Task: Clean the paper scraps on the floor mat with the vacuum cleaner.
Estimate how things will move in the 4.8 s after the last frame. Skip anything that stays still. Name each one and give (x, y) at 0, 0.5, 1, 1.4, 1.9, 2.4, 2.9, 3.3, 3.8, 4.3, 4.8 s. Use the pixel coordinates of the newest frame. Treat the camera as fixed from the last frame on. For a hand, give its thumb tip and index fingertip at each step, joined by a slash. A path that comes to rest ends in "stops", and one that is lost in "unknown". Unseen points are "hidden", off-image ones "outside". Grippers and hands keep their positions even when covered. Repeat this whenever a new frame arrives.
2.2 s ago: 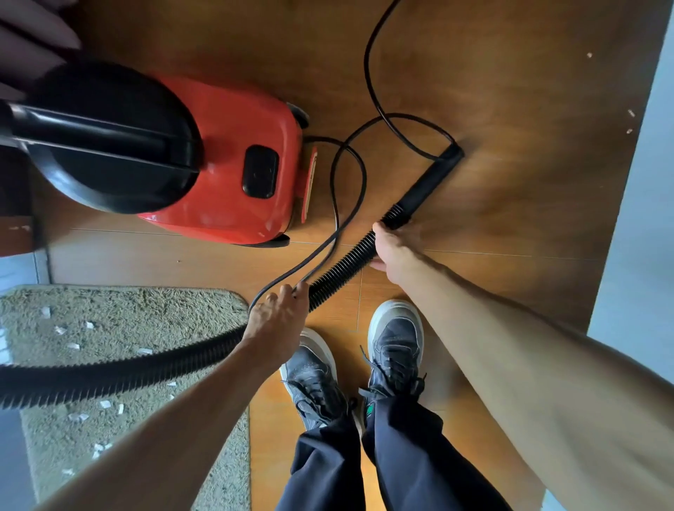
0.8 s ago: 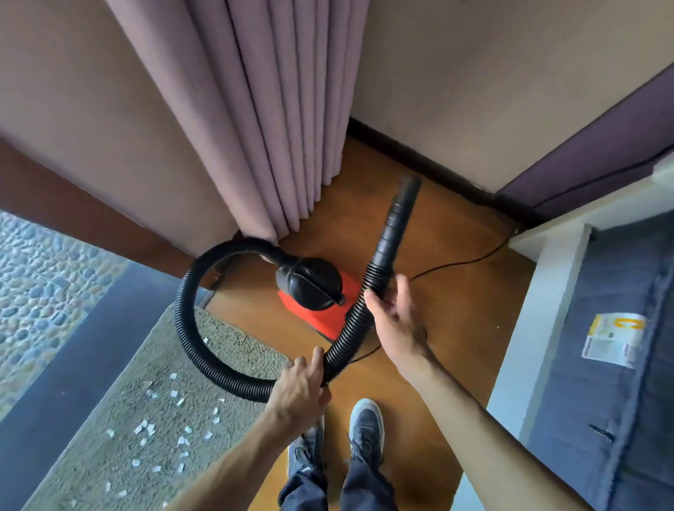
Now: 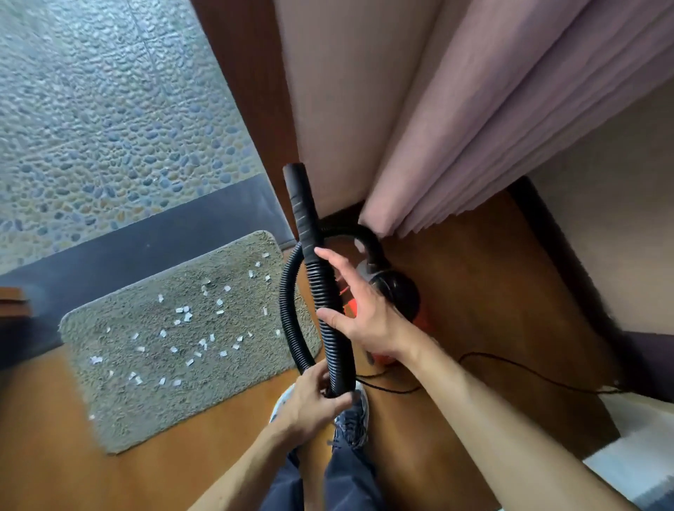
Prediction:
black ribbed vacuum hose with nozzle: (341, 374) (307, 406) (277, 435) (275, 427) (294, 443) (314, 437) (321, 433) (320, 428) (313, 437) (306, 453) (301, 456)
left hand: (356, 396)/(345, 387) (329, 415)/(324, 412) (287, 444)/(244, 398) (277, 435)/(253, 393) (288, 423)/(270, 391) (308, 415)/(292, 386) (311, 409)/(295, 382) (313, 409)/(296, 382) (309, 415)/(293, 386) (299, 431)/(282, 399) (289, 426)/(275, 399)
right hand: (321, 311)/(319, 251) (263, 341)/(243, 305) (249, 373)/(242, 348) (249, 373)/(245, 354) (260, 380)/(258, 361) (314, 360)/(314, 360) (379, 352)/(415, 347) (377, 346)/(409, 346) (303, 365)/(309, 347) (271, 383)/(265, 367) (270, 391)/(267, 374)

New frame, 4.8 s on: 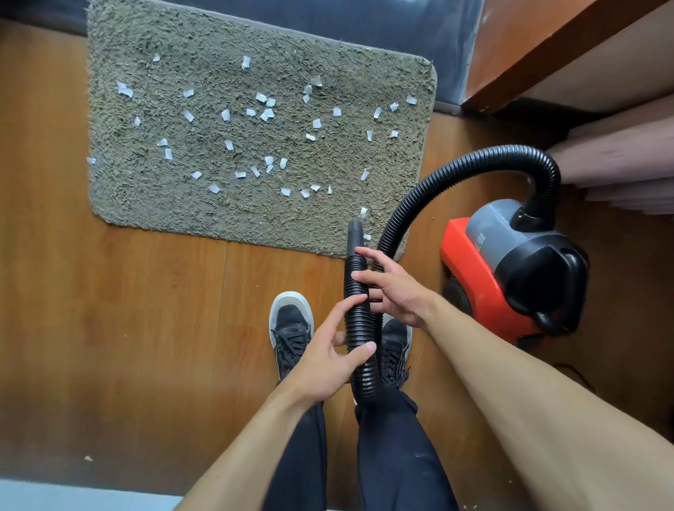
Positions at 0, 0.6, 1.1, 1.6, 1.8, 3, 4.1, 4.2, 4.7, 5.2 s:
black ribbed vacuum hose with nozzle: (364, 385) (380, 392) (375, 376) (355, 358) (344, 358) (362, 334) (373, 313) (373, 312) (367, 295) (361, 277)
left hand: (375, 344)/(371, 297) (383, 355)/(376, 310) (374, 332)/(368, 291) (354, 305)/(354, 265) (348, 307)/(349, 267) (354, 271)/(351, 232) (371, 242)/(372, 204) (371, 242)/(372, 203) (370, 220)/(372, 183) (370, 200)/(374, 164)
right hand: (350, 278)/(350, 253) (359, 292)/(361, 269) (354, 274)/(358, 248) (342, 248)/(348, 224) (340, 252)/(348, 230) (339, 218)/(343, 196) (356, 195)/(360, 173) (356, 194)/(360, 171) (358, 176)/(363, 152) (361, 156)/(368, 133)

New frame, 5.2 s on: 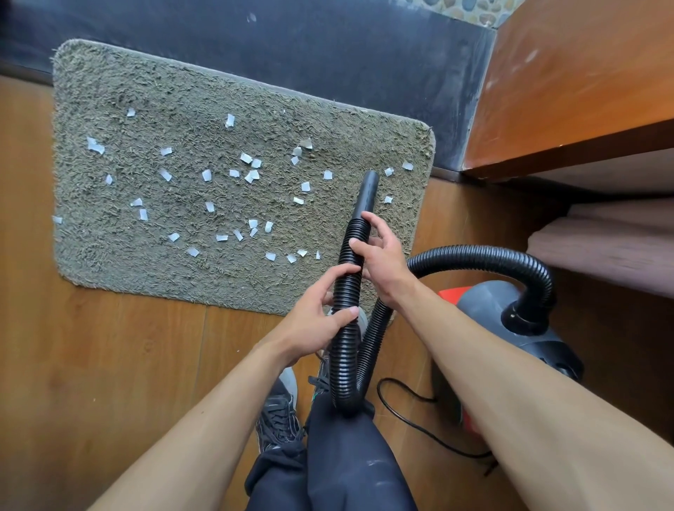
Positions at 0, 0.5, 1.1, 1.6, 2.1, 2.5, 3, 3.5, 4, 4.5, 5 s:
black ribbed vacuum hose with nozzle: (344, 392) (342, 408) (352, 406) (347, 382) (354, 375) (343, 377) (310, 369) (285, 379) (289, 396) (298, 399) (290, 396)
left hand: (357, 308)/(362, 267) (359, 334)/(368, 292) (368, 330)/(376, 288) (367, 299)/(379, 261) (385, 289)/(400, 252) (364, 290)/(373, 248) (312, 284)/(310, 241) (277, 299)/(271, 255) (285, 320)/(282, 273) (303, 323)/(305, 276) (289, 323)/(288, 278)
right hand: (350, 243)/(359, 214) (353, 267)/(362, 239) (361, 263)/(370, 233) (364, 238)/(374, 209) (387, 230)/(397, 203) (354, 225)/(360, 195) (298, 220)/(301, 190) (264, 234)/(265, 202) (276, 250)/(277, 220) (301, 252)/(304, 224) (280, 253)/(283, 221)

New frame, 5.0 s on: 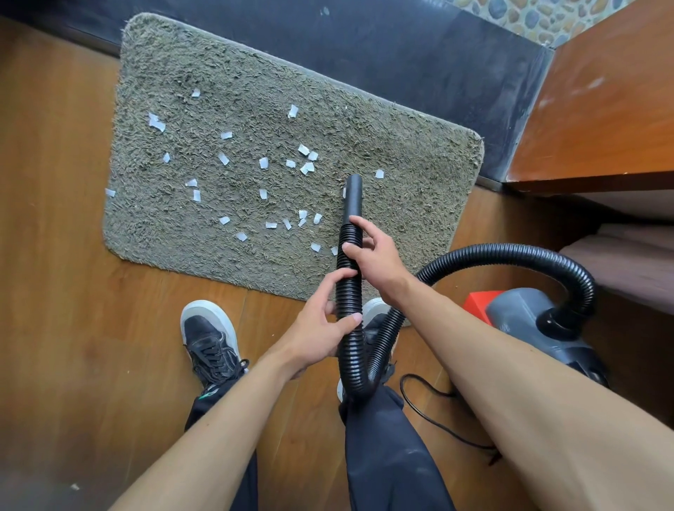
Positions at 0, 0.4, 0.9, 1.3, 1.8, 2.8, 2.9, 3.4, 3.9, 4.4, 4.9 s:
black ribbed vacuum hose with nozzle: (355, 381) (366, 378) (358, 376) (365, 375) (358, 402) (355, 435) (352, 439) (345, 446) (341, 450) (330, 450) (318, 438)
left hand: (360, 315)/(361, 272) (378, 306)/(383, 264) (366, 302)/(369, 262) (379, 299)/(388, 259) (361, 334)/(360, 290) (363, 373)/(365, 327) (361, 377)/(362, 330) (347, 388)/(346, 341) (341, 388)/(340, 342) (325, 387)/(321, 341) (309, 372)/(303, 328)
right hand: (344, 247)/(346, 217) (367, 241)/(373, 214) (356, 238)/(361, 209) (374, 236)/(381, 210) (345, 266)/(348, 238) (353, 297)/(359, 272) (350, 301)/(355, 275) (336, 310)/(339, 284) (331, 312)/(334, 286) (310, 311)/(309, 284) (291, 298)/(290, 269)

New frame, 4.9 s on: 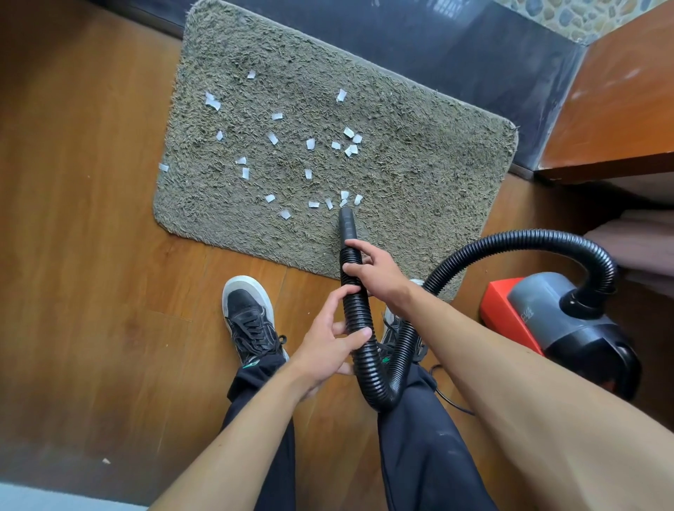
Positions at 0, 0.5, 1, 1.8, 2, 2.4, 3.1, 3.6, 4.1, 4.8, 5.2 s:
black ribbed vacuum hose with nozzle: (378, 394) (372, 378) (384, 387) (352, 387) (342, 379) (332, 357) (325, 328) (342, 340) (352, 343) (347, 325) (348, 320)
left hand: (371, 330)/(365, 289) (368, 311)/(364, 271) (384, 322)/(381, 281) (343, 319)/(334, 279) (333, 310)/(325, 270) (326, 290)/(319, 250) (320, 263)/(315, 224) (342, 269)/(340, 230) (356, 274)/(358, 235) (350, 255)/(351, 217) (352, 249)/(353, 210)
right hand: (345, 266)/(342, 241) (345, 250)/(343, 225) (361, 260)/(360, 235) (314, 261)/(309, 235) (308, 252)/(305, 226) (304, 231)/(302, 205) (303, 202)/(302, 176) (327, 212)/(326, 184) (345, 215)/(346, 187) (338, 197)/(339, 169) (340, 192)/(342, 164)

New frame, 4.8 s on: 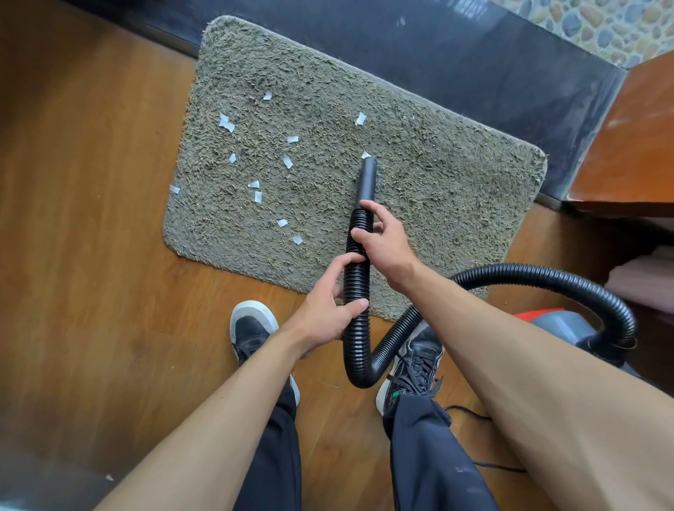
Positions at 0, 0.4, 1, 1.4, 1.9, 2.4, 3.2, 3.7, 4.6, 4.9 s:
black ribbed vacuum hose with nozzle: (360, 374) (361, 370) (355, 348) (348, 339) (338, 333) (322, 327) (307, 309) (296, 326) (281, 330) (283, 341)
left hand: (366, 300)/(368, 259) (368, 294)/(371, 254) (363, 271)/(366, 229) (354, 262)/(355, 221) (343, 258)/(344, 214) (308, 251)/(297, 208) (289, 229)/(275, 184) (271, 252)/(251, 209) (254, 256)/(232, 212) (256, 268)/(232, 225)
right hand: (354, 232)/(356, 202) (356, 227)/(359, 197) (354, 204)/(355, 174) (346, 196)/(347, 166) (335, 191)/(336, 161) (285, 188)/(279, 157) (268, 164)/(260, 139) (237, 190)/(232, 164) (220, 192)/(218, 166) (222, 206)/(215, 181)

